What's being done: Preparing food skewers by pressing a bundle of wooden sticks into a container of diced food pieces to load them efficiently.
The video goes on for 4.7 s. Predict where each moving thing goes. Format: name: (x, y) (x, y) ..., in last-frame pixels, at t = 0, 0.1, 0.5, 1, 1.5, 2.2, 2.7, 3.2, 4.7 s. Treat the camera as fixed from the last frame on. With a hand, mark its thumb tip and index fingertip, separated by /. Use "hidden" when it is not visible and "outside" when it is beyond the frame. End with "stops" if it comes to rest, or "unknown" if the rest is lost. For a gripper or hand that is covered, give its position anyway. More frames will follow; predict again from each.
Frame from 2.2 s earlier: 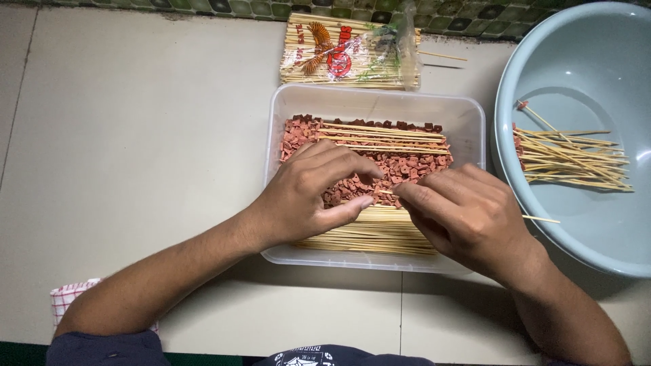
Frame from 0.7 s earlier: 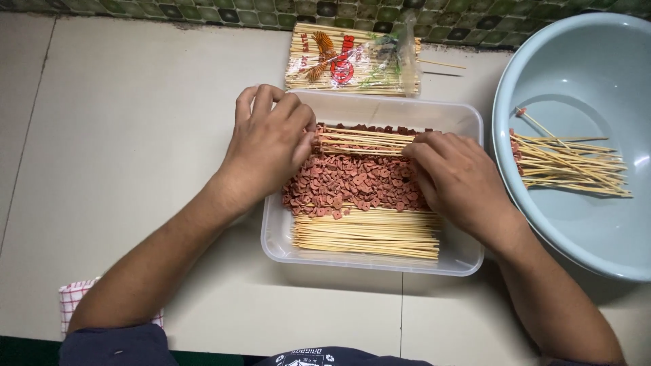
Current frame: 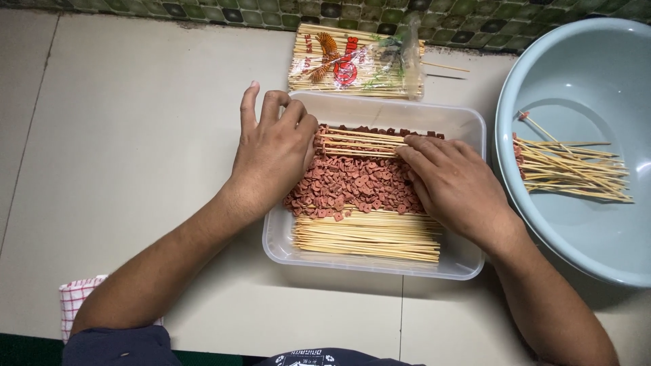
left hand: (304, 135)/(304, 133) (303, 135)/(304, 133) (300, 136)/(304, 132) (300, 137)/(305, 133) (341, 172)/(348, 153) (359, 218)/(359, 207) (355, 226)/(352, 216) (340, 244)/(346, 221) (345, 222)/(340, 216)
right hand: (414, 175)/(398, 151) (414, 175)/(397, 152) (414, 172)/(398, 151) (413, 174)/(398, 154) (415, 182)/(409, 159) (388, 205)/(389, 203) (384, 223)/(383, 219) (379, 241)/(386, 223) (387, 228)/(389, 221)

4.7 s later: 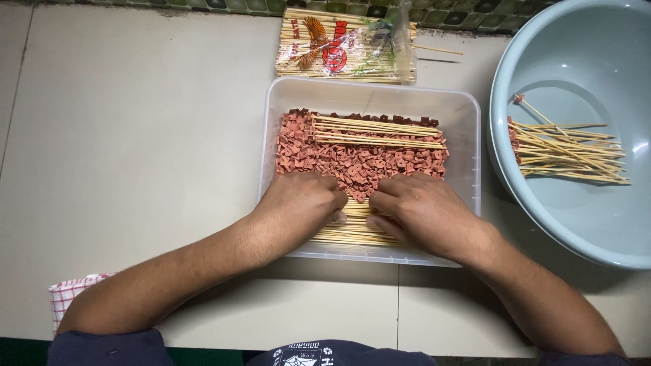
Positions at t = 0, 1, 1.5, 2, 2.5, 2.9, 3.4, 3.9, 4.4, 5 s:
wooden skewer with a food piece: hidden (395, 183) (443, 207) (452, 206) (451, 206) (452, 204) (447, 204) (445, 204) (443, 203) (449, 202)
left hand: (336, 215)/(331, 209) (341, 179)/(332, 174) (340, 197)/(341, 182) (327, 185)/(337, 183) (325, 186)/(333, 183) (340, 192)/(339, 182) (349, 184)/(351, 172) (356, 187)/(359, 170) (360, 190)/(363, 168) (362, 191)/(367, 171)
right hand: (379, 220)/(381, 213) (408, 183)/(410, 179) (392, 194)/(390, 191) (397, 196)/(401, 194) (397, 197)/(399, 194) (400, 191)/(403, 189) (399, 190)/(402, 190) (401, 188)/(405, 186) stops

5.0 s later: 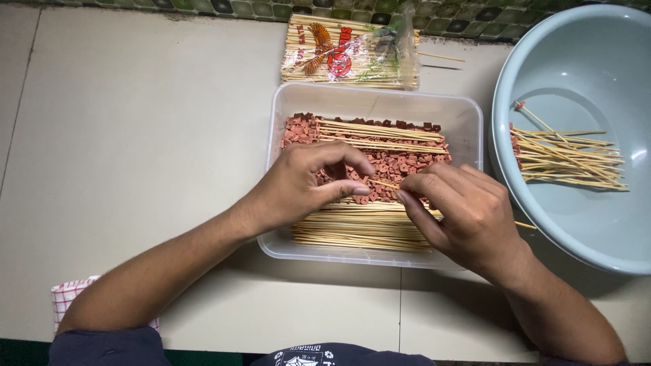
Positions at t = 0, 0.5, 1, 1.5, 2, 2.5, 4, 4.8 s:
wooden skewer with a food piece: (452, 203) (452, 205) (452, 205) (413, 168) (384, 145) hidden hidden hidden
left hand: (366, 191)/(371, 171) (363, 194)/(369, 178) (364, 195)/(373, 176) (338, 160)/(345, 141) (321, 144)/(316, 129) (307, 146)/(308, 132) (367, 204)/(369, 192) (347, 222)/(344, 208)
right hand: (403, 189)/(407, 185) (401, 193)/(402, 190) (402, 193)/(403, 190) (425, 172)/(416, 161) (406, 172)/(402, 151) (399, 181)/(392, 148) (394, 203)/(386, 190) (383, 222)/(381, 216)

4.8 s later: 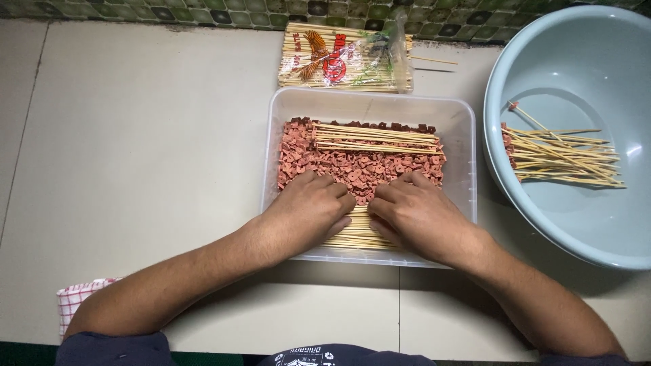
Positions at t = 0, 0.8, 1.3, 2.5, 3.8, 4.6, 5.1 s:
wooden skewer with a food piece: hidden hidden hidden (420, 180) (448, 196) (456, 189) (457, 188)
left hand: (344, 221)/(341, 207) (342, 223)/(339, 211) (342, 217)/(338, 206) (338, 169)/(336, 168) (327, 184)/(325, 175) (349, 178)/(348, 172) (351, 182)/(353, 175)
right hand: (380, 221)/(378, 215) (382, 216)/(380, 214) (386, 214)/(381, 212) (427, 181)/(432, 178) (405, 198)/(400, 189) (417, 183)/(413, 177) (417, 184)/(413, 178)

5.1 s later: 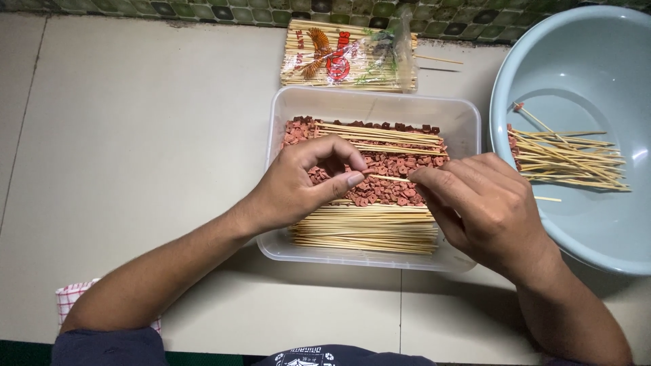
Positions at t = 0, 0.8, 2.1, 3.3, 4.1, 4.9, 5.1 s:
wooden skewer with a food piece: (462, 187) (460, 186) (445, 177) hidden hidden hidden hidden
left hand: (355, 180)/(358, 173) (359, 182)/(366, 164) (342, 169)/(346, 169) (300, 131)/(297, 122) (297, 136)/(297, 125) (337, 151)/(352, 126) (338, 150)/(351, 129)
right hand: (422, 183)/(418, 177) (421, 182)/(416, 173) (422, 177)/(416, 166) (399, 174)/(394, 141) (397, 175)/(393, 142) (392, 162)/(376, 129) (389, 162)/(374, 132)

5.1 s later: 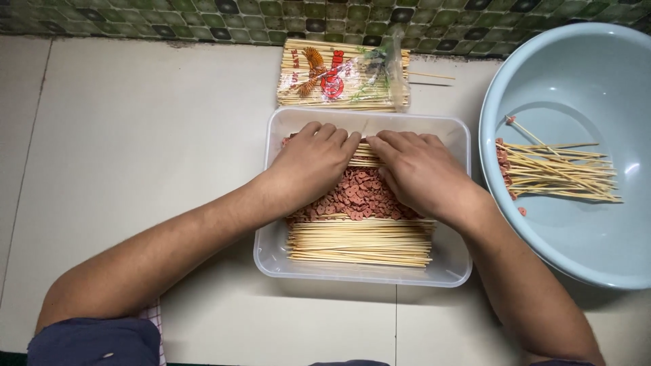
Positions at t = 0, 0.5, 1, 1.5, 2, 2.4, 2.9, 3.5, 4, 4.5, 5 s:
bundle of food-tipped skewers: (366, 155) (367, 155) (369, 161) (369, 167) (398, 196) (463, 207) (602, 210) (620, 183) (597, 176) (593, 173) (587, 177)
left hand: (337, 160)/(349, 139) (336, 153)/(343, 137) (333, 159)/(339, 145) (331, 170)/(341, 154) (361, 202)/(365, 185) (418, 208)/(428, 195) (560, 192)/(554, 187) (581, 182)/(567, 175) (549, 173)/(561, 162) (544, 170)/(556, 152) (536, 200)/(575, 142)
right hand: (386, 171)/(372, 142) (388, 168)/(373, 142) (393, 173)/(384, 152) (392, 178)/(390, 170) (427, 209)/(426, 195) (491, 218)/(495, 208) (616, 223)/(631, 212) (646, 203)/(649, 195) (622, 190)/(616, 188) (625, 187)/(612, 173) (609, 201)/(596, 170)

